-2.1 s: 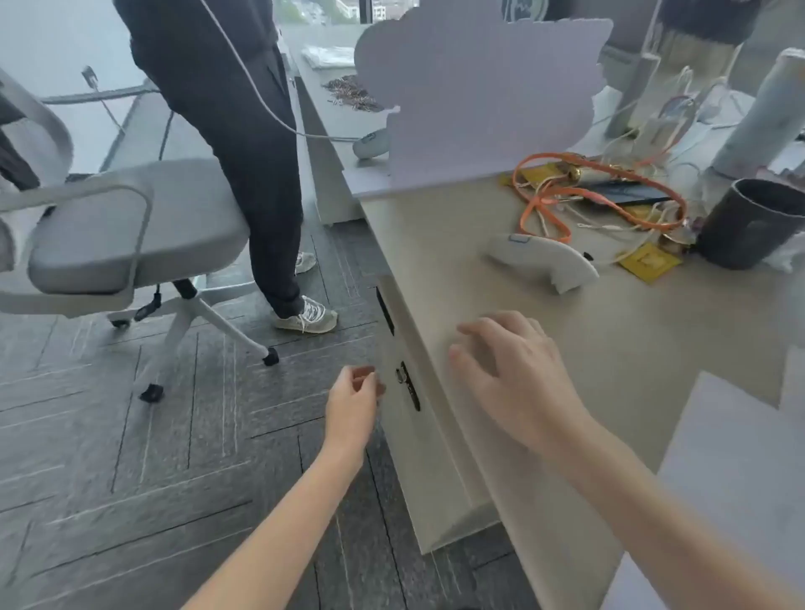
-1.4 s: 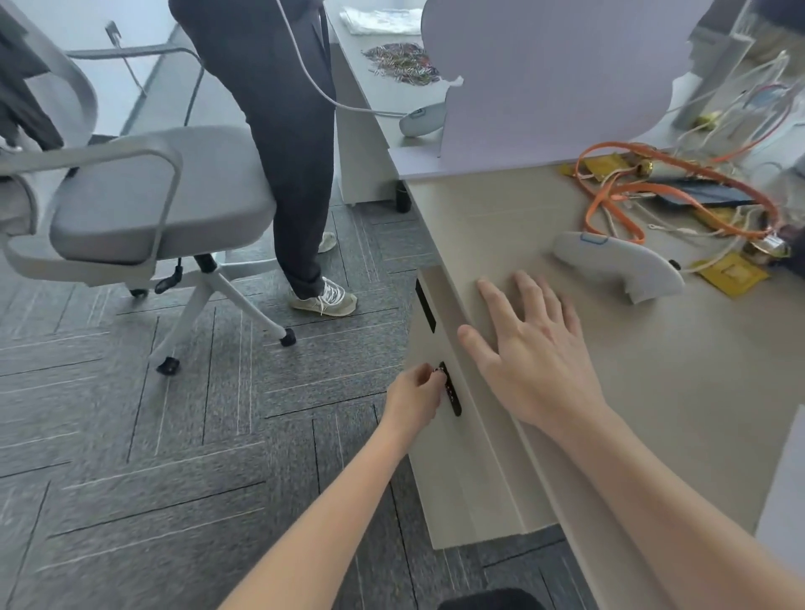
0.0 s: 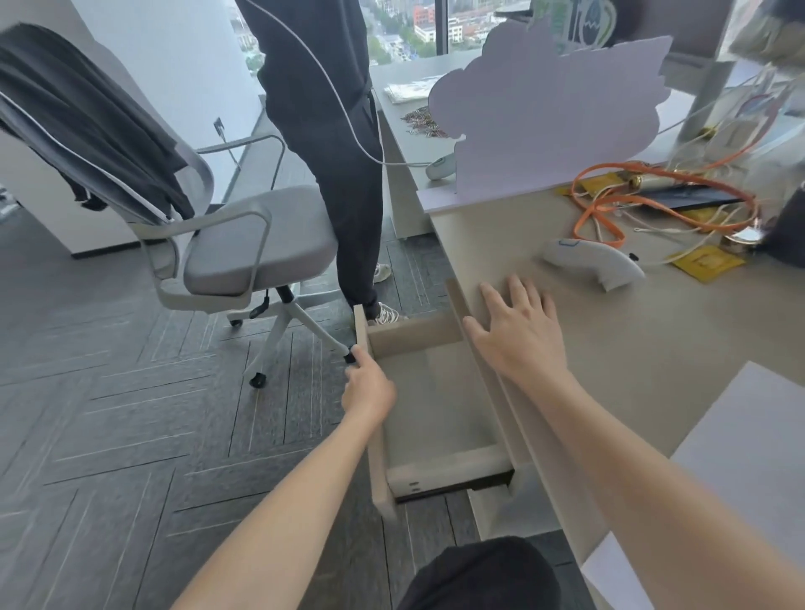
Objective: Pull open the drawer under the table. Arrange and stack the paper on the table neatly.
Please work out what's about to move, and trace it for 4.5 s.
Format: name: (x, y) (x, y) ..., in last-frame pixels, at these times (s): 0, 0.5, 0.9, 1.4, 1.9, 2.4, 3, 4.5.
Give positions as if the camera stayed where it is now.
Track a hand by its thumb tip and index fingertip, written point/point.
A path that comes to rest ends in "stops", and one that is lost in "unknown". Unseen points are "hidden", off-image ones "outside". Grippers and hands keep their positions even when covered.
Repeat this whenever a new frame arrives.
light wood drawer: (428, 405) (391, 416) (381, 419) (380, 421) (373, 434) (373, 434) hidden hidden
left hand: (378, 383)/(350, 346) (295, 405)/(275, 368) (275, 397)/(253, 369) (280, 402)/(254, 364) (371, 352)/(355, 306) (757, 497)/(790, 407) unknown
right hand: (470, 316)/(487, 284) (469, 317)/(486, 284) (470, 318)/(487, 285) (471, 320)/(492, 300) (512, 314)/(533, 294) outside unknown

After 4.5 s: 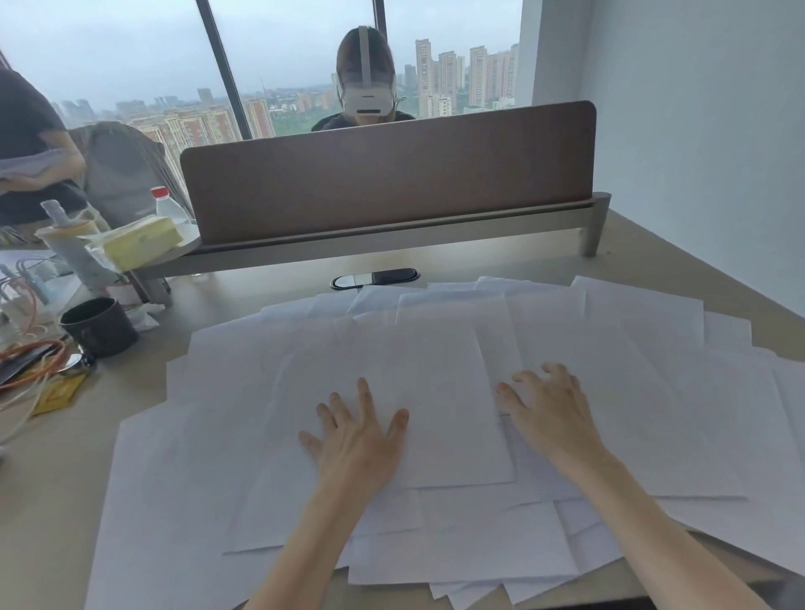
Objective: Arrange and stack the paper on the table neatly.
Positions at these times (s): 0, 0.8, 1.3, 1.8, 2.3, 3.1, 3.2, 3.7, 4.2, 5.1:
stack of white paper: (402, 409) (425, 414) (428, 423) (405, 424) (413, 424) (426, 425) (426, 424) (423, 385) (418, 251) (415, 265)
left hand: (398, 409)/(357, 377) (370, 400)/(334, 387) (369, 396)/(331, 385) (355, 382)/(319, 377) (362, 400)/(364, 395) (379, 391)/(375, 379) (383, 395)/(379, 378) (371, 368)/(364, 341) (349, 308)/(350, 283) (347, 273)/(349, 258)
right hand: (502, 385)/(512, 379) (496, 391)/(523, 365) (482, 399)/(512, 374) (461, 400)/(491, 371) (464, 399)/(490, 370) (468, 390)/(490, 361) (467, 394)/(486, 361) (474, 345)/(485, 332) (475, 279)/(475, 261) (500, 235)/(498, 236)

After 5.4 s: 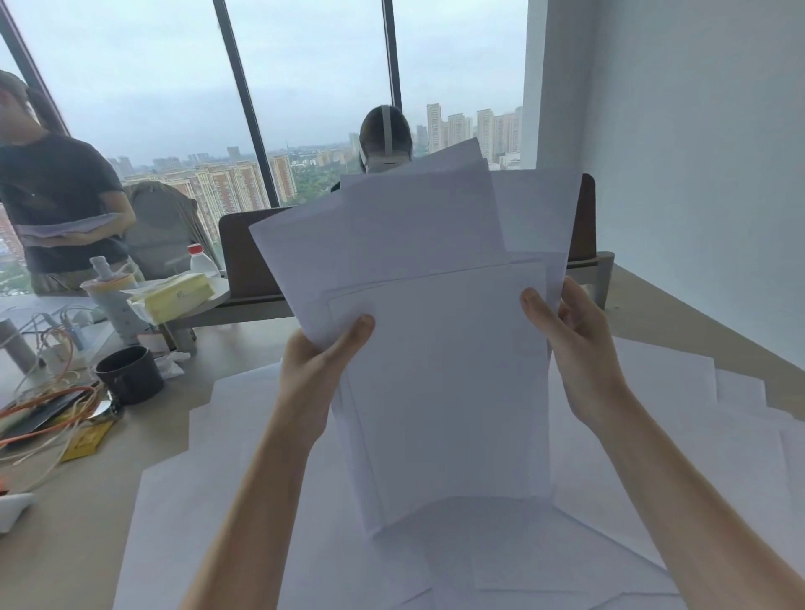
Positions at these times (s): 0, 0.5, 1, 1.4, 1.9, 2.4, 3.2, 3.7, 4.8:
stack of white paper: (438, 346) (442, 354) (446, 367) (444, 369) (437, 373) (437, 348) (431, 372) (443, 402) (455, 451)
bunch of loose white sheets: (698, 459) (698, 459) (698, 459) (698, 459) (698, 459) (698, 459) (698, 459) (698, 459) (664, 443)
left hand: (370, 320)/(371, 306) (371, 312)/(382, 302) (406, 364)/(410, 354) (409, 380)/(405, 363) (400, 371)/(397, 352) (397, 355)/(395, 337) (410, 391)/(404, 381) (401, 401)/(410, 405) (424, 439)/(425, 439)
right hand: (526, 294)/(514, 286) (528, 295)/(515, 282) (513, 333)/(508, 313) (493, 353)/(510, 317) (502, 338)/(504, 311) (506, 324)/(511, 293) (491, 364)/(482, 342) (518, 390)/(496, 383) (609, 419)/(664, 394)

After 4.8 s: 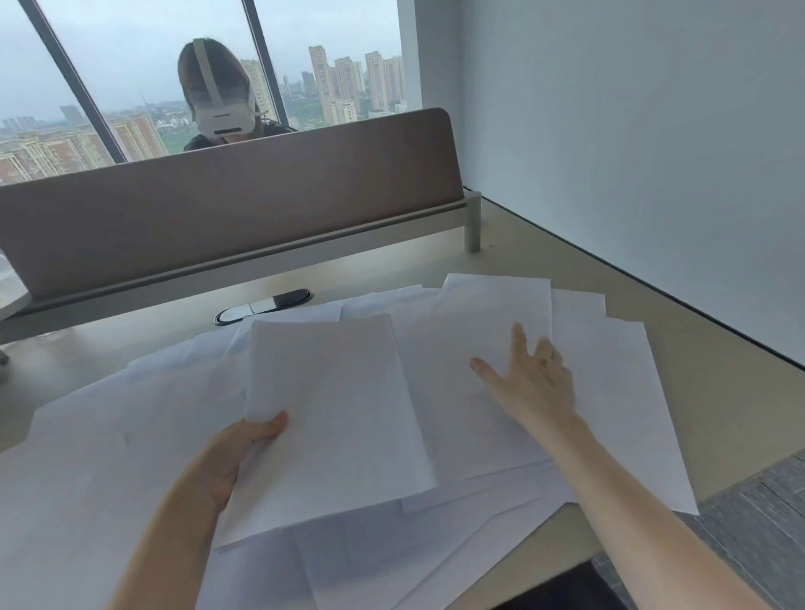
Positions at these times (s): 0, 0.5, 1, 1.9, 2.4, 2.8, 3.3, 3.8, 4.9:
stack of white paper: (330, 425) (340, 431) (344, 433) (347, 433) (342, 434) (316, 444) (339, 433) (341, 424) (309, 345)
bunch of loose white sheets: (491, 384) (478, 379) (466, 381) (468, 373) (437, 357) (316, 325) (329, 433) (292, 435) hidden
left hand: (290, 423)/(298, 420) (298, 422)/(303, 420) (299, 423)/(304, 424) (301, 422)/(304, 423) (301, 414)/(307, 419) (286, 421)/(293, 425) (261, 390)/(272, 405) (269, 423)/(278, 409) (217, 354)/(224, 339)
right hand: (474, 359)/(521, 324) (490, 365)/(529, 338) (472, 366)/(498, 344) (487, 363)/(480, 352) (444, 311)/(439, 300) (394, 243)/(380, 213) (414, 381)/(409, 372) (389, 371)/(390, 377) (431, 234)/(410, 218)

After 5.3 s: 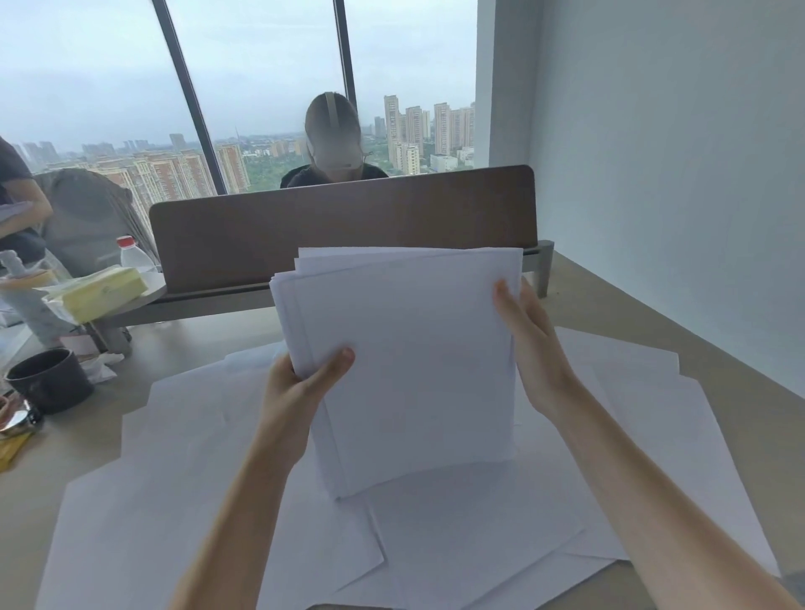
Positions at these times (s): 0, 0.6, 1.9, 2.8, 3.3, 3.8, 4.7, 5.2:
stack of white paper: (409, 365) (406, 366) (405, 452) (417, 449) (418, 450) (418, 448) (414, 448) (353, 461)
bunch of loose white sheets: (654, 447) (654, 447) (648, 443) (583, 429) (574, 432) (561, 409) (544, 370) (457, 393)
left hand: (350, 355)/(351, 341) (361, 368)/(362, 356) (370, 431)/(371, 438) (381, 427)/(379, 434) (382, 427)/(380, 435) (382, 426)/(383, 432) (383, 430)/(381, 434) (347, 404)/(358, 416)
right hand: (497, 280)/(474, 267) (475, 325)/(464, 315) (521, 417)/(543, 411) (517, 416)/(547, 402) (546, 411)/(576, 387) (529, 433)/(546, 401) (499, 312)/(493, 290) (498, 333)/(497, 312)

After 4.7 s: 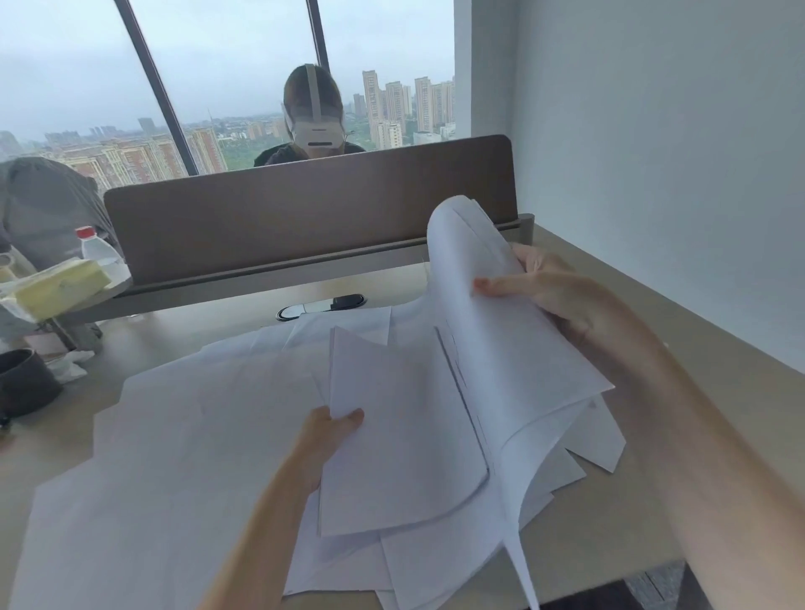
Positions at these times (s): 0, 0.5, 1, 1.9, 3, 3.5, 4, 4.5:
stack of white paper: (396, 430) (333, 447) (411, 424) (412, 406) (393, 316) (397, 345) (400, 350) (390, 438)
bunch of loose white sheets: (509, 346) (437, 372) (443, 422) (415, 406) hidden hidden hidden hidden
bunch of loose white sheets: (597, 434) (597, 434) (597, 434) (597, 434) (597, 434) (597, 434) (597, 434) (562, 363)
left hand: (364, 414)/(363, 418) (325, 390)/(336, 402) (321, 370)/(333, 382) (370, 387)/(371, 372) (353, 333)/(352, 326) (353, 334)/(354, 321) (363, 348)/(363, 350) (339, 409)/(341, 421)
right hand: (473, 288)/(468, 266) (475, 310)/(474, 289) (486, 378)/(472, 360) (463, 362)/(459, 348) (461, 293)/(456, 272) (458, 266)/(446, 218) (460, 335)/(462, 315) (529, 390)/(546, 385)

